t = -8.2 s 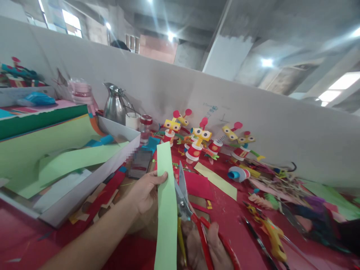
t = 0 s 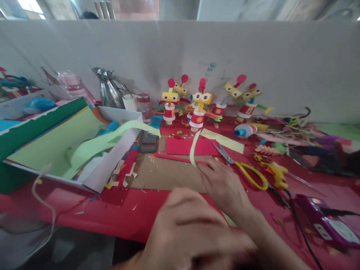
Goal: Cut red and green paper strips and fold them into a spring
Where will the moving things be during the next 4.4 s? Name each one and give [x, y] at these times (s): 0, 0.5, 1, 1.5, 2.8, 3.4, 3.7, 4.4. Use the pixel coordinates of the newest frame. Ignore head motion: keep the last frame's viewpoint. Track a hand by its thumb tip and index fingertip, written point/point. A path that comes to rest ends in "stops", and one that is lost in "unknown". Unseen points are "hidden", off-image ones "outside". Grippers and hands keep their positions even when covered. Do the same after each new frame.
light green paper strip: [201, 174] [181, 177] [180, 177] [185, 177] [184, 177] stops
right hand: [198, 174]/[192, 169] [202, 184]/[191, 178] [207, 188]/[203, 190] [210, 184]/[212, 187] [214, 196]/[205, 192] [187, 203]/[191, 183] [190, 205]/[196, 185] [211, 206]/[223, 189]

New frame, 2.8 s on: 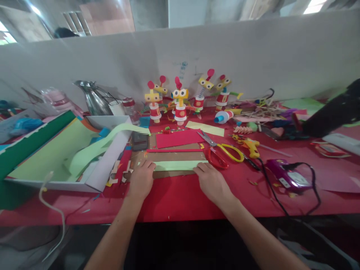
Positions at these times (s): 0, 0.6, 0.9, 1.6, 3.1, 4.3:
left hand: [150, 170]/[156, 170] [170, 183]/[169, 168] [170, 184]/[165, 169] [169, 184]/[150, 167] [162, 164]/[161, 168] [170, 163]/[167, 165]
right hand: [201, 175]/[194, 174] [179, 184]/[181, 168] [182, 185]/[185, 169] [199, 183]/[208, 168] [193, 166]/[183, 163] [195, 163]/[197, 165]

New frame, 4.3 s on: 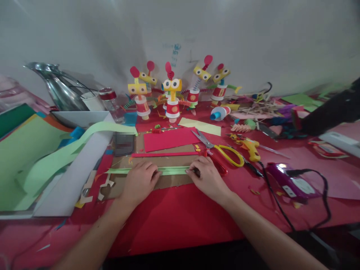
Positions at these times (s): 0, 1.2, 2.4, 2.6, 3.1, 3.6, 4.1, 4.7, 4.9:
light green paper strip: [162, 171] [161, 170] [155, 175] [154, 176] [155, 176] [153, 177] [155, 180] [158, 179] [158, 167]
left hand: [159, 172]/[156, 174] [155, 171]/[165, 169] [174, 185]/[177, 168] [171, 189]/[174, 170] [154, 200]/[152, 177] [131, 208]/[112, 189] [143, 196]/[140, 176] [136, 197]/[126, 181] [161, 195]/[162, 186]
right hand: [189, 170]/[191, 173] [191, 167]/[190, 168] [179, 185]/[174, 168] [179, 185]/[173, 169] [177, 186]/[172, 171] [177, 185]/[172, 170] [180, 183]/[174, 173] [189, 174]/[185, 168] [187, 172]/[188, 172]

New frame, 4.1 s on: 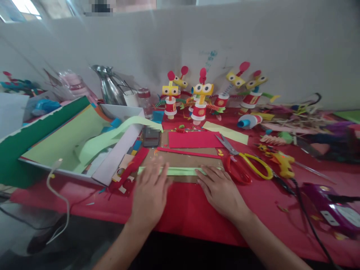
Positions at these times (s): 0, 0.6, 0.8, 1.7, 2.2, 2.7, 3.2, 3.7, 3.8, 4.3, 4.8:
light green paper strip: [179, 172] [181, 172] [181, 162] [173, 140] [170, 143] [170, 145] [170, 141] [184, 144] [188, 141] [199, 135] [187, 136]
left hand: [169, 183]/[168, 165] [161, 183]/[154, 168] [185, 185]/[185, 179] [193, 142]/[192, 143] [188, 141]/[188, 140] [191, 146]/[192, 142] [189, 141]/[188, 140] [189, 139]/[186, 139] [183, 135]/[180, 135] [157, 124]/[156, 123] [180, 134]/[178, 135]
right hand: [202, 181]/[196, 171] [211, 174]/[207, 168] [210, 172]/[210, 172] [206, 147]/[207, 147] [211, 146]/[209, 144] [217, 145]/[214, 143] [207, 144]/[205, 146] [208, 145]/[208, 143] [213, 143]/[213, 141] [225, 140]/[227, 138] [205, 150]/[204, 145]

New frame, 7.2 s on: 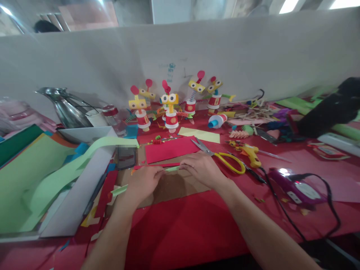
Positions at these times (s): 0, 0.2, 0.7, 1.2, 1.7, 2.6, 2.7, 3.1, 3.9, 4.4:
light green paper strip: [164, 171] [159, 167] [158, 171] [159, 172] [161, 169] [165, 158] [163, 158] [159, 168] [162, 178] [166, 172]
left hand: [164, 172]/[164, 178] [158, 170]/[160, 173] [165, 167]/[168, 170] [167, 169]/[170, 170] [162, 169]/[166, 170] [130, 160]/[136, 160] [126, 159]/[131, 159] [121, 169]/[125, 170] [177, 180]/[179, 178] [175, 177]/[176, 173]
right hand: [182, 165]/[182, 168] [188, 159]/[185, 164] [184, 162]/[182, 164] [185, 162]/[183, 165] [185, 164]/[184, 169] [195, 153]/[193, 158] [195, 153]/[193, 157] [192, 162]/[186, 165] [202, 176]/[194, 173] [203, 174]/[196, 168]

